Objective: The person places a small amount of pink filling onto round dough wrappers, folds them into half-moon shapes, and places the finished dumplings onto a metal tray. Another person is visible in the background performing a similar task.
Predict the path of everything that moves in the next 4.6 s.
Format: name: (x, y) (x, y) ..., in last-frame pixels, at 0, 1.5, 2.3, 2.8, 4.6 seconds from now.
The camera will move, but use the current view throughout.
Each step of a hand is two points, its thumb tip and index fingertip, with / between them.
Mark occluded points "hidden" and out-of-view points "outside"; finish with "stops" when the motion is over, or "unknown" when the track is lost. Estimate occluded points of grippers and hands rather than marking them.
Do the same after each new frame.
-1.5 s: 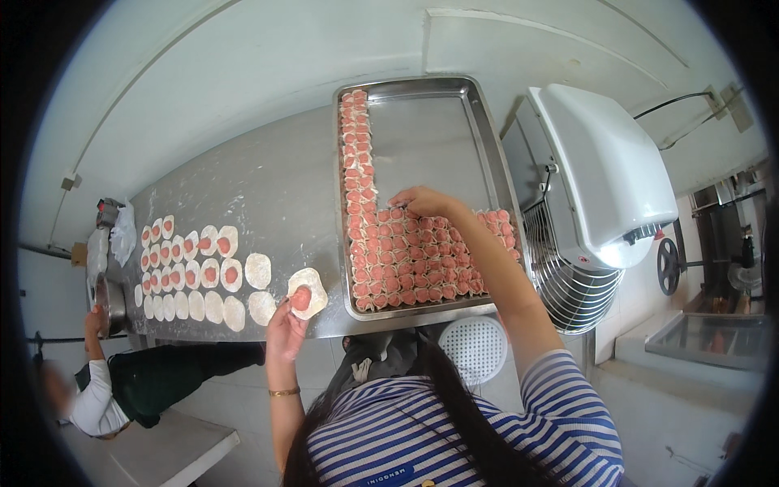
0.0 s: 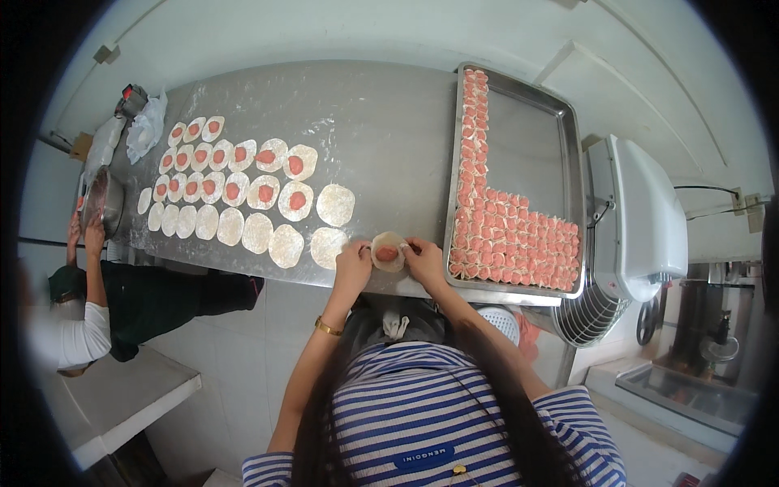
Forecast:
dumpling wrapper with pink filling: (388, 252) (388, 249) (399, 258) (402, 257) (406, 251)
left hand: (366, 248)/(369, 244) (374, 258)/(374, 250) (399, 265)/(395, 253) (402, 264)/(395, 253) (400, 258)/(397, 247)

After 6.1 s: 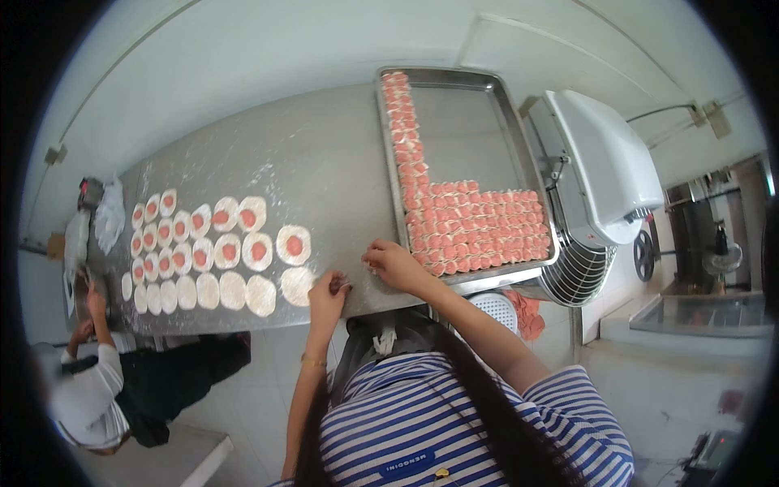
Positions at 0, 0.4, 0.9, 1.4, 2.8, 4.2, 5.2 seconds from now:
dumpling wrapper with pink filling: (370, 263) (485, 173) (472, 181) (470, 185) (482, 186) stops
dumpling wrapper with pink filling: (168, 202) (168, 202) (168, 202) (168, 202) (168, 202) (357, 276) (359, 270)
left hand: (344, 287)/(340, 276) (333, 301)/(331, 288) (358, 299)/(353, 288) (366, 301)/(362, 289) (169, 219)/(164, 223) (340, 276)/(336, 259) (346, 278)/(344, 270)
right hand: (377, 267)/(367, 258) (482, 180)/(477, 165) (472, 182)/(465, 177) (474, 187)/(465, 182) (513, 235)/(506, 221) (372, 272)/(373, 267) (363, 273)/(361, 263)

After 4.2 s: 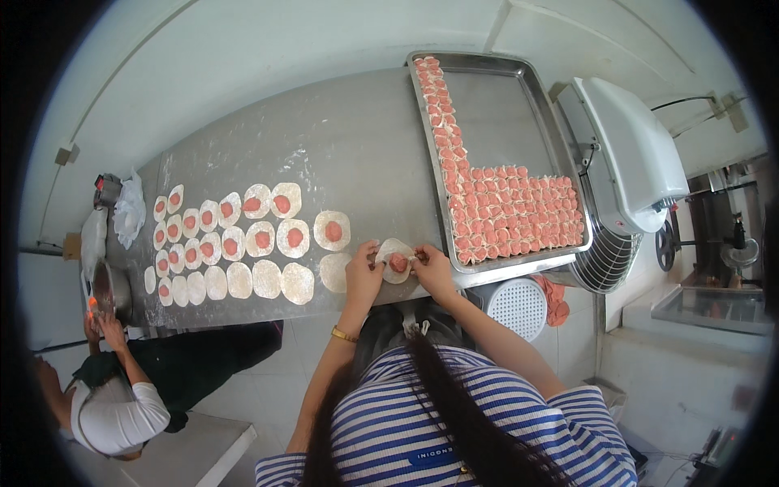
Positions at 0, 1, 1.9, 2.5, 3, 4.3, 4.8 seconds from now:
dumpling wrapper with pink filling: (396, 261) (399, 255) (400, 256) (410, 258) (407, 258) (404, 250) (540, 159)
left hand: (380, 261)/(376, 243) (388, 263)/(386, 255) (397, 266)/(391, 257) (410, 265)/(400, 259) (408, 265)/(401, 254) (386, 266)/(381, 255) (362, 289)/(361, 278)
right hand: (413, 257)/(413, 252) (407, 258)/(404, 248) (408, 255)/(402, 244) (417, 256)/(411, 251) (420, 258)/(410, 251) (413, 257)/(402, 251) (529, 166)/(527, 152)

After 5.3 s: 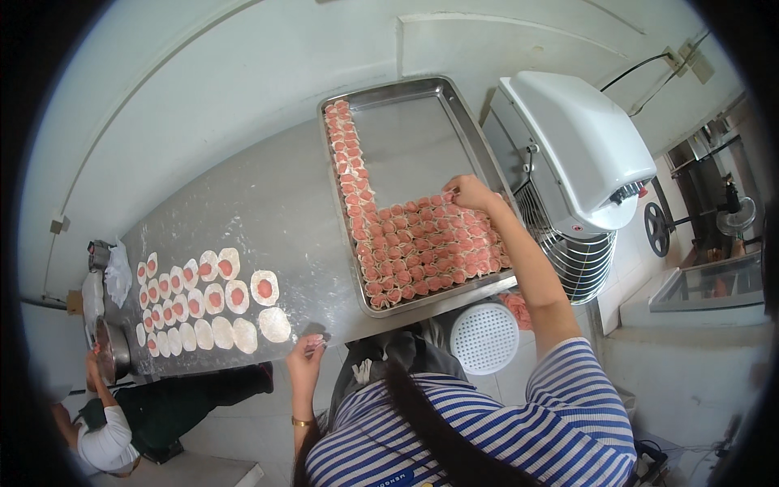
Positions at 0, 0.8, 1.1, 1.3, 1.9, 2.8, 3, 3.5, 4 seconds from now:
dumpling wrapper with pink filling: (152, 264) (152, 264) (152, 264) (152, 264) (163, 261) (312, 298) (319, 302) (325, 302) (314, 298)
left hand: (320, 347)/(318, 339) (272, 320)/(269, 314) (187, 271)/(188, 272) (164, 266)/(164, 272) (157, 267)/(160, 270) (299, 294)/(304, 289) (304, 301)/(308, 292) (316, 309)/(316, 299) (311, 303)/(309, 302)
right hand: (454, 196)/(444, 189) (466, 189)/(454, 179) (467, 187)/(454, 174) (444, 207)/(431, 196) (389, 242)/(381, 231) (328, 288)/(328, 282) (336, 295)/(336, 286) (341, 305)/(338, 292) (325, 301)/(324, 291)

